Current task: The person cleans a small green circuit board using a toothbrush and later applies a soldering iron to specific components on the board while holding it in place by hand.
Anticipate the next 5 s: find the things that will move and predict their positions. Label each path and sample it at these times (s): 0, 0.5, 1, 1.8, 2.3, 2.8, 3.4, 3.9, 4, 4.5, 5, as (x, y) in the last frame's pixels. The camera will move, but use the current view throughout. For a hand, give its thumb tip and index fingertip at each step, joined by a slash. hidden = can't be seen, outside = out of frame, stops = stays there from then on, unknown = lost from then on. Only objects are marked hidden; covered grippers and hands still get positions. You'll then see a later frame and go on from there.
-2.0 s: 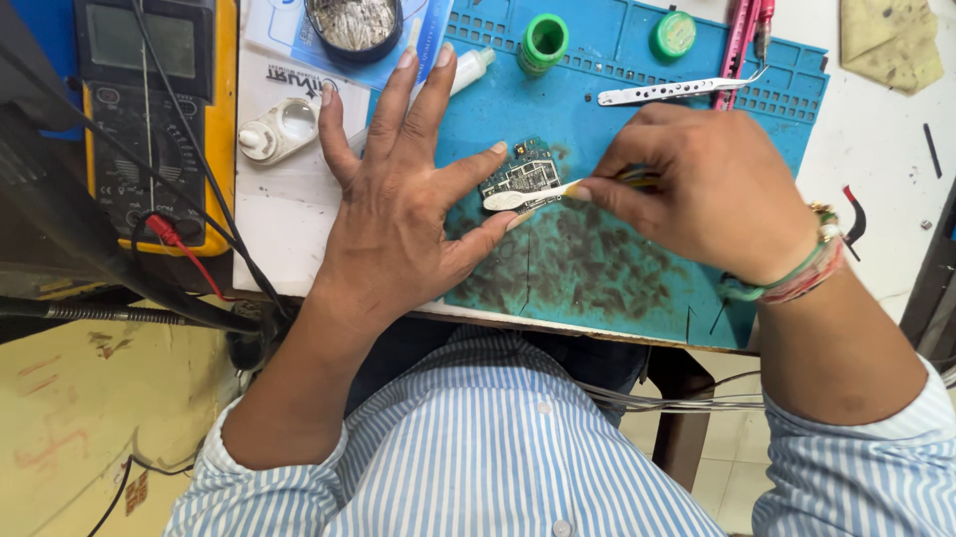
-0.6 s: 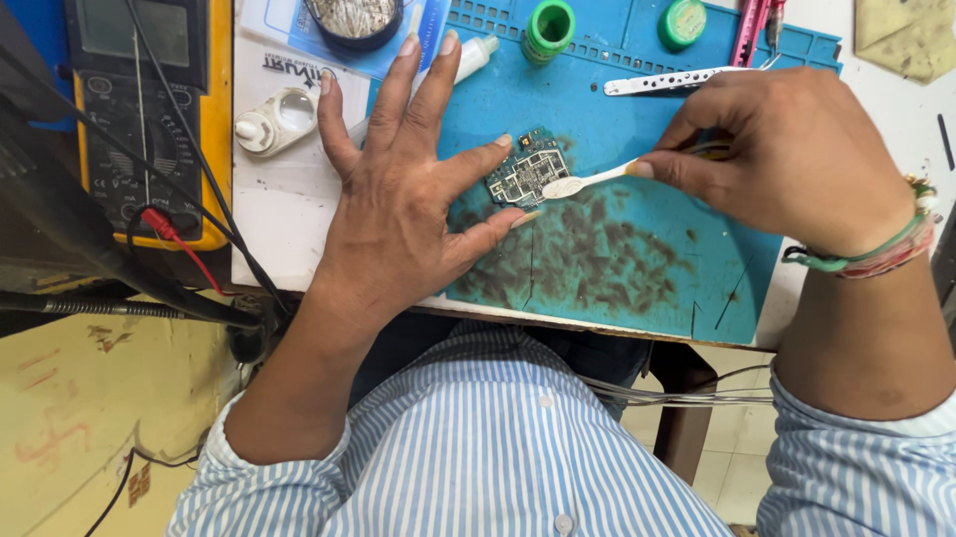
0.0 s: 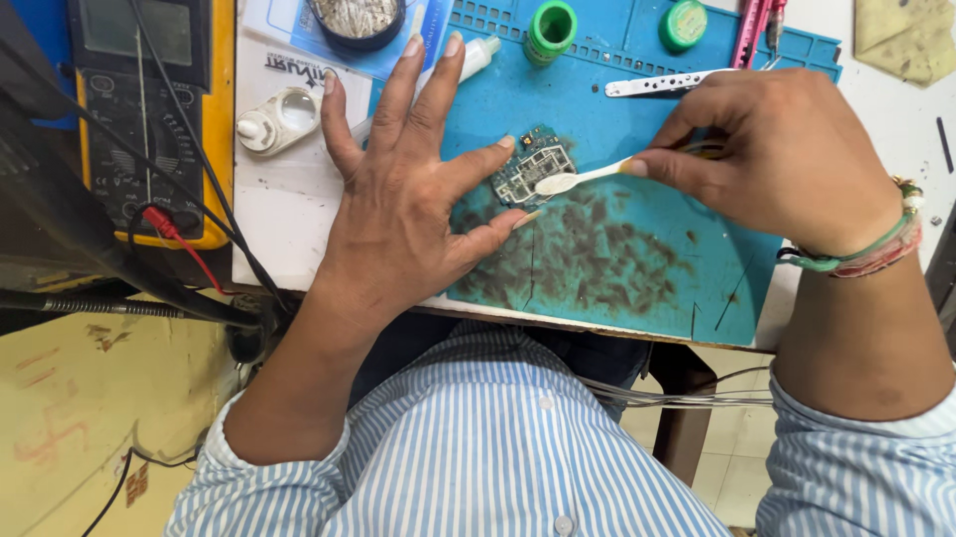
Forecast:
white and yellow toothbrush: (636, 163) (598, 177) (619, 167) (612, 168) (614, 165) (620, 168) (620, 171) (620, 183) (625, 183) (617, 174) (631, 148)
left hand: (522, 228)/(505, 156) (521, 224)/(505, 154) (525, 220)/(506, 147) (511, 226)/(515, 143) (508, 230)/(515, 144) (509, 230)/(515, 144) (509, 229)/(515, 142) (506, 232)/(512, 146) stops
right hand: (634, 166)/(656, 145) (607, 189)/(632, 169) (623, 177)/(651, 154) (621, 177)/(642, 160) (617, 170)/(641, 153) (628, 178)/(652, 158) (629, 179)/(656, 159) (623, 195)/(654, 178) (629, 194)/(661, 176) (626, 183)/(650, 163) (628, 147)/(654, 128)

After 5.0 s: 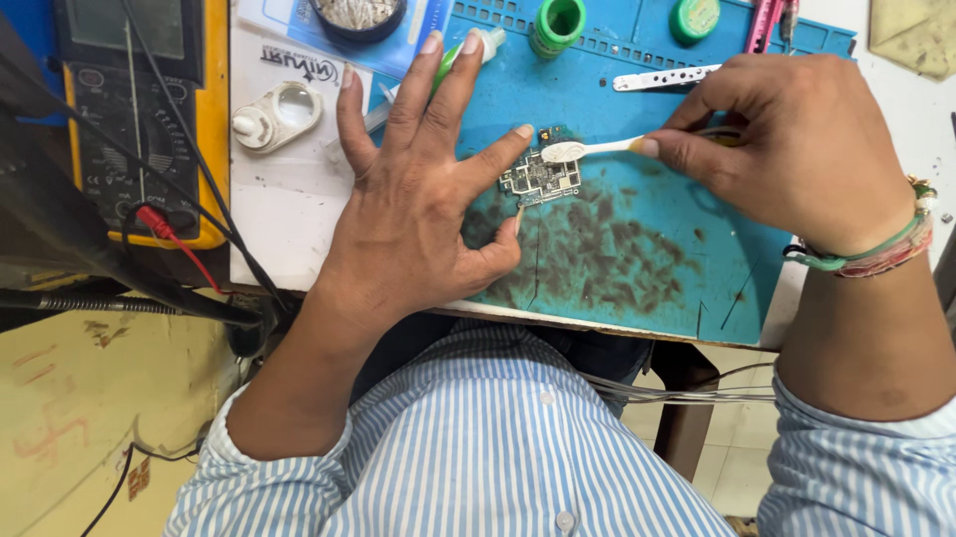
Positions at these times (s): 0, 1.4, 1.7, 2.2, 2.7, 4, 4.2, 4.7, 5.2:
white and yellow toothbrush: (644, 143) (633, 153) (641, 154) (613, 160) (634, 157) (646, 175) (620, 180) (642, 164) (647, 160)
left hand: (511, 230)/(520, 146) (511, 231)/(523, 145) (512, 233)/(524, 146) (513, 233)/(525, 146) (513, 234)/(528, 144) (514, 232)/(529, 144) (512, 233)/(530, 146) (518, 227)/(535, 137) (531, 211)/(521, 142)
right hand: (640, 143)/(667, 124) (631, 157)/(660, 142) (638, 162)/(666, 141) (613, 172)/(644, 154) (636, 162)/(666, 143) (651, 182)/(676, 162) (627, 193)/(651, 173) (646, 174)/(673, 154) (648, 171)/(683, 142)

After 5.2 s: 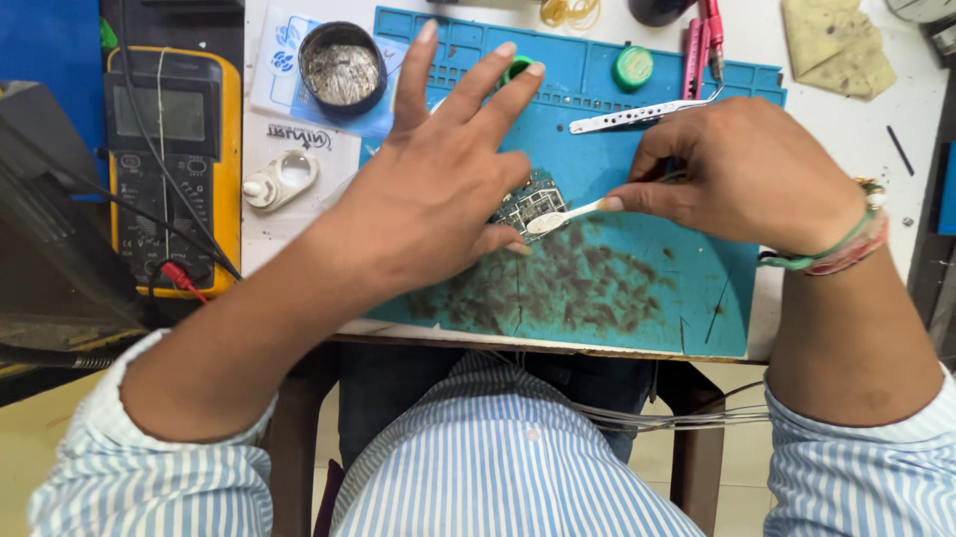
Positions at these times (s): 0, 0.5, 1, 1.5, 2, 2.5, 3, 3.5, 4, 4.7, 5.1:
white and yellow toothbrush: (617, 200) (616, 193) (600, 205) (624, 196) (612, 209) (605, 206) (623, 181) (625, 193) (605, 181) (625, 200) (628, 200)
left hand: (513, 251)/(500, 191) (499, 246)/(550, 177) (496, 247)/(536, 192) (499, 254)/(536, 190) (501, 252)/(535, 189) (497, 257)/(537, 190) (500, 252)/(537, 189) (497, 254)/(536, 188) (500, 257)/(540, 184) (499, 258)/(534, 190) (497, 260)/(531, 190)
right hand: (618, 210)/(648, 183) (614, 209)/(650, 180) (600, 218)/(634, 197) (618, 203)/(657, 176) (616, 218)/(654, 197) (610, 217)/(647, 193) (615, 187)/(652, 164) (624, 203)/(664, 179) (604, 187)/(649, 170) (620, 208)/(670, 192) (615, 206)/(664, 183)

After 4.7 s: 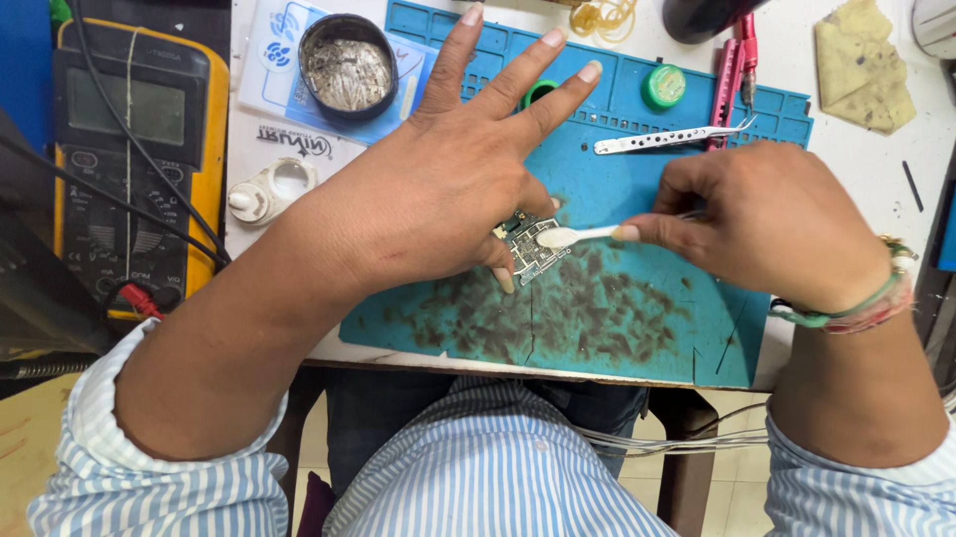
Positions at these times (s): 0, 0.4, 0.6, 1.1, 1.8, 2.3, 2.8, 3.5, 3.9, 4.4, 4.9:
white and yellow toothbrush: (629, 230) (633, 231) (617, 226) (608, 220) (607, 240) (619, 238) (614, 244) (606, 241) (596, 249) (615, 235) (627, 241)
right hand: (624, 238)/(674, 224) (620, 237)/(669, 216) (617, 238)/(657, 220) (607, 224)/(644, 206) (607, 253)/(651, 230) (620, 245)/(655, 222) (612, 253)/(652, 230) (608, 252)/(649, 231) (603, 262)/(647, 240) (612, 242)/(653, 222) (629, 245)/(669, 230)

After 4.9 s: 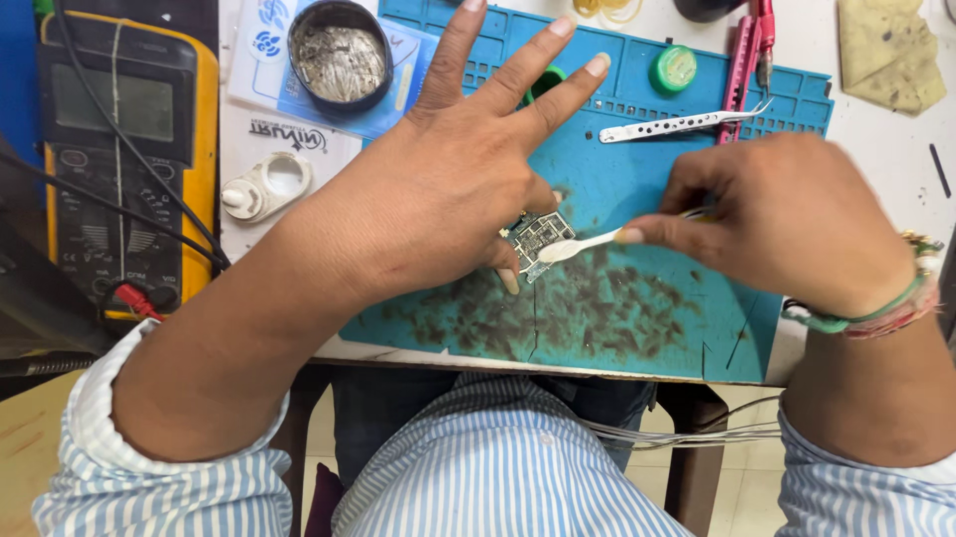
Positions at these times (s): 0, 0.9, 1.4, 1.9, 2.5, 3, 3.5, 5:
white and yellow toothbrush: (632, 231) (628, 232) (615, 237) (608, 241) (622, 247) (672, 167) (662, 160) (675, 174)
left hand: (513, 285)/(548, 210) (506, 288)/(536, 213) (507, 288)/(541, 214) (504, 286)/(532, 213) (505, 285)/(529, 216) (511, 290)/(541, 216) (514, 303)/(531, 207) (527, 281)/(526, 179)
right hand: (633, 236)/(675, 220) (631, 235)/(674, 220) (619, 245)/(655, 221) (614, 255)/(662, 231) (620, 260)/(668, 237) (680, 170)/(728, 142) (664, 168)/(705, 135) (805, 149)/(815, 149)

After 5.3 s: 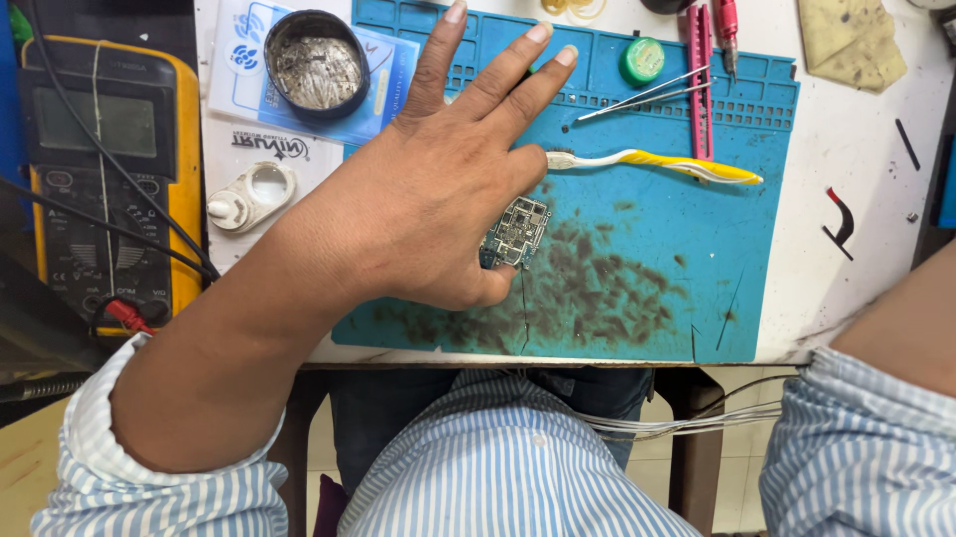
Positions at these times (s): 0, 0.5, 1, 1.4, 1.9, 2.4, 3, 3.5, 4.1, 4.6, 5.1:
green soldering iron: hidden (795, 174) (716, 265) (668, 247) stops
left hand: (497, 272)/(495, 180) (490, 264)/(474, 172) (492, 267)/(481, 164) (491, 266)/(480, 174) (487, 262)/(489, 173) stops
right hand: (805, 131)/(802, 136) (882, 171)/(816, 171) (659, 251)/(673, 244) (618, 239)/(628, 228) (608, 244)/(625, 237) (606, 249)/(624, 239) (606, 247)/(624, 241) stops

